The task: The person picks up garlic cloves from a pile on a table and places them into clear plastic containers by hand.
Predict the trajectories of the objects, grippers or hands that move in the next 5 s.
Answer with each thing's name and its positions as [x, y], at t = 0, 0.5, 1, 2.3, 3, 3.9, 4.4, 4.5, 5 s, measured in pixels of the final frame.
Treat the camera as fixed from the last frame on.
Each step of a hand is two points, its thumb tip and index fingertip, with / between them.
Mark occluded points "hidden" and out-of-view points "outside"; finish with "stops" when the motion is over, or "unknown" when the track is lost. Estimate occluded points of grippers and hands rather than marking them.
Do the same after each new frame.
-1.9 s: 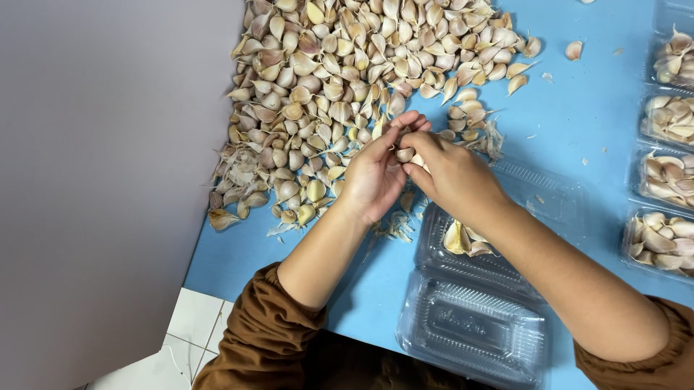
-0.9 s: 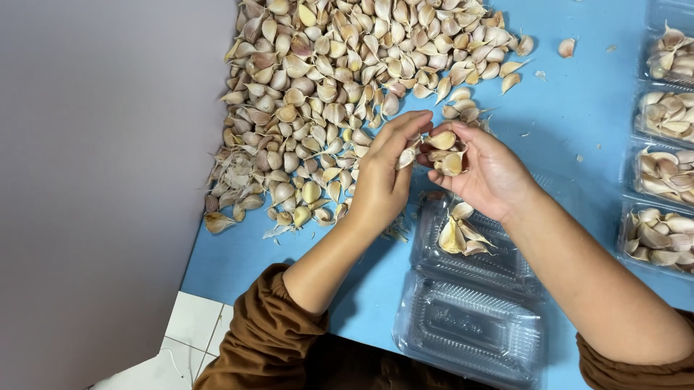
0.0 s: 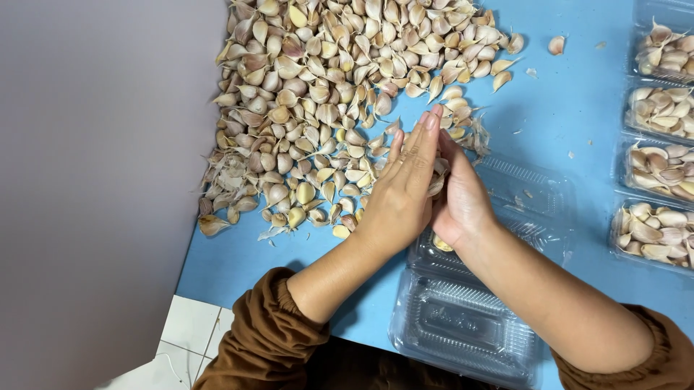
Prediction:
handful of garlic cloves: [438, 177] [456, 182] [518, 225] [512, 222] [518, 220] [529, 227] [523, 228] [521, 228] [511, 238]
left hand: [420, 167]/[435, 121] [412, 157]/[429, 121] [404, 178]/[440, 138] [466, 225]/[482, 209] [470, 227]/[486, 211] [475, 237]/[487, 225] [485, 257]/[496, 246] [485, 256]/[497, 243] [481, 250]/[488, 237]
right hand: [436, 124]/[425, 140] [454, 145]/[442, 151] [504, 224]/[483, 220] [485, 232]/[481, 201] [489, 224]/[480, 215] [504, 235]/[480, 205] [511, 190]/[491, 204] [502, 197]/[483, 204] [533, 189]/[515, 189]

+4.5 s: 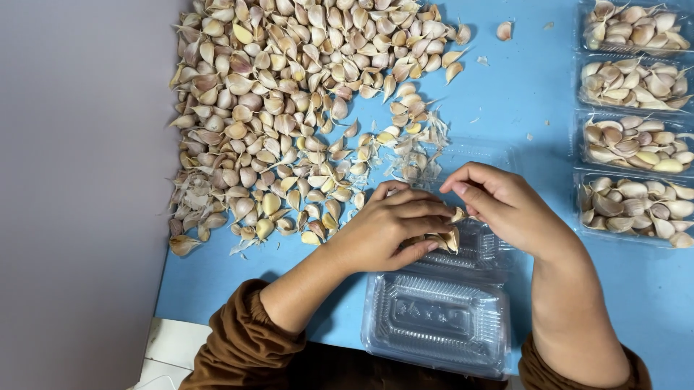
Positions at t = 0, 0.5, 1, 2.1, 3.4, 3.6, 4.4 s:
handful of garlic cloves: [475, 214] [466, 226] [466, 226] hidden hidden hidden hidden
left hand: [441, 246]/[453, 232] [437, 241]/[445, 227] [392, 186]/[397, 167] [292, 148]/[296, 130] [256, 142]/[257, 130] [252, 143]/[252, 131] [323, 163]/[324, 150]
right hand: [456, 186]/[442, 195] [483, 175]/[468, 177] [481, 219]/[458, 209] [351, 223]/[324, 187] [292, 168]/[288, 163] [301, 163]/[296, 155] [351, 124]/[333, 134]

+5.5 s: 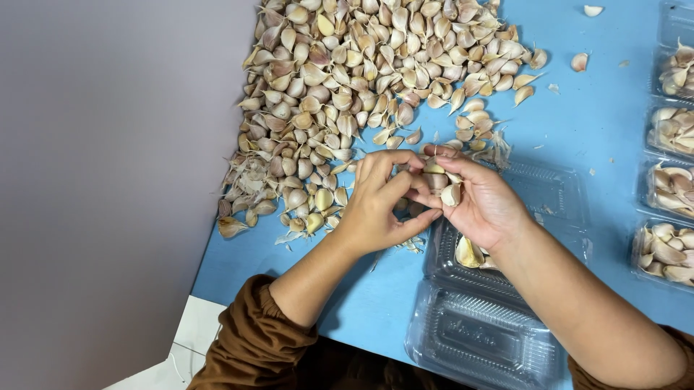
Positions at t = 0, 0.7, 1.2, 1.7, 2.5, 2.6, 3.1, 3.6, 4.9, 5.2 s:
handful of garlic cloves: [442, 182] [440, 178] [428, 194] [450, 189] [565, 232] [570, 231] [545, 238] [532, 250] [588, 244] [593, 238]
left hand: [439, 210]/[425, 193] [414, 179]/[413, 178] [417, 174]/[421, 159] [405, 164]/[401, 174] [466, 238]/[477, 230] [470, 243]/[479, 233] [479, 244]/[490, 229] [531, 250]/[546, 231] [491, 224]/[503, 217] [506, 279]/[521, 230]
right hand: [438, 155]/[423, 149] [456, 146]/[431, 147] [428, 173]/[406, 160] [442, 169]/[423, 163] [555, 220]/[546, 216] [562, 220]/[551, 215] [552, 219]/[519, 204] [537, 249]/[501, 200] [565, 246]/[550, 238] [574, 240]/[558, 232]

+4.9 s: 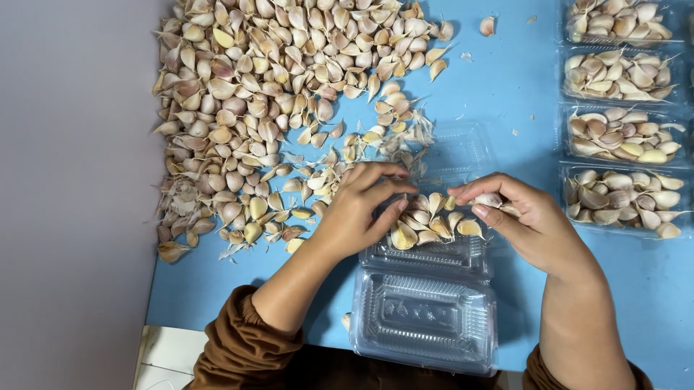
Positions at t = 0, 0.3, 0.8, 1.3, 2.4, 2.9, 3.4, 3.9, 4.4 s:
handful of garlic cloves: [493, 203] [495, 196] [479, 201] [480, 203] [438, 213] stops
white garlic clove with thin stem: [347, 322] [347, 322] [347, 322] [347, 322] [347, 322] [347, 322] [331, 306] [324, 244] hidden
left hand: [404, 200]/[416, 191] [425, 251]/[435, 200] [403, 255]/[438, 202] [414, 260]/[434, 194] [330, 175]/[345, 148] [337, 339]/[346, 299] [337, 314]/[331, 305] [335, 251]/[322, 242] [414, 243]/[407, 225]
right hand: [477, 208]/[463, 203] [481, 201]/[467, 196] [474, 205]/[453, 199] [464, 202]/[456, 174] [456, 190]/[454, 183] [465, 182]/[464, 180] [453, 210]/[468, 172] [463, 243]/[472, 212] [477, 236]/[481, 212]

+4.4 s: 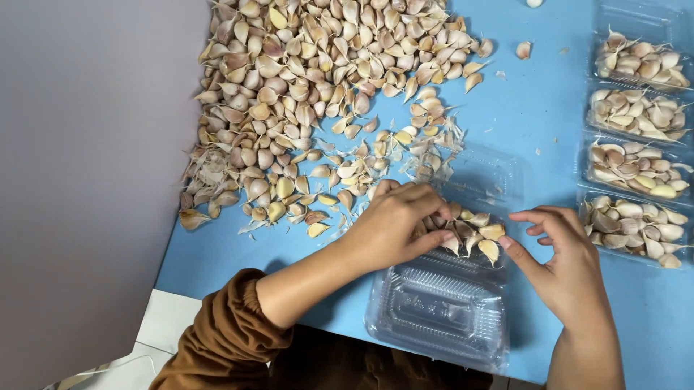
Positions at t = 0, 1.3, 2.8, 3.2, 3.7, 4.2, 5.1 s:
handful of garlic cloves: hidden hidden [311, 109] [350, 92] [389, 141] [406, 171] [407, 173]
large pale garlic clove: hidden hidden hidden [357, 95] [392, 142] [397, 172] [390, 172]
left hand: [451, 240]/[445, 222] [273, 130]/[270, 128] [269, 134]/[266, 136] [285, 134]/[288, 133] [352, 153]/[353, 143] [385, 175]/[377, 160] [383, 175]/[382, 166]
right hand: [505, 242]/[511, 220] [296, 154]/[289, 84] [319, 125]/[310, 99] [345, 87]/[344, 72] [378, 124]/[373, 112] [390, 166]/[380, 145] [395, 164]/[377, 144]

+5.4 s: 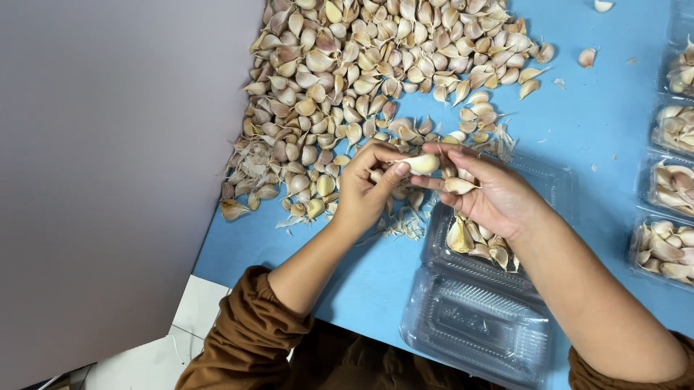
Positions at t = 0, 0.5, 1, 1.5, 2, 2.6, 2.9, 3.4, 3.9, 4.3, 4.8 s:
handful of garlic cloves: [459, 180] [451, 183] [521, 206] [542, 258] [575, 255] [565, 250] [534, 226] [516, 260] [546, 255] [524, 266] [511, 242]
large pale garlic clove: [422, 164] [395, 163] [414, 186] [464, 209] [519, 237] [498, 221] [481, 215] [476, 215] [473, 219] [473, 215] hidden
left hand: [406, 162]/[406, 157] [378, 148]/[387, 155] [415, 172]/[421, 177] [472, 208]/[473, 208] [513, 242]/[532, 233] [504, 233]/[506, 210] [486, 222]/[487, 208] [481, 218]/[484, 206] [476, 218]/[483, 207] [473, 214]/[481, 204] [468, 220]/[491, 210]
right hand: [446, 155]/[423, 148] [449, 157]/[428, 146] [501, 186]/[504, 194] [509, 268]/[504, 264] [536, 256]/[528, 251] [524, 254]/[523, 251] [531, 240]/[508, 215] [495, 266]/[493, 256] [526, 258]/[516, 251] [500, 269]/[494, 266] [504, 255]/[487, 229]

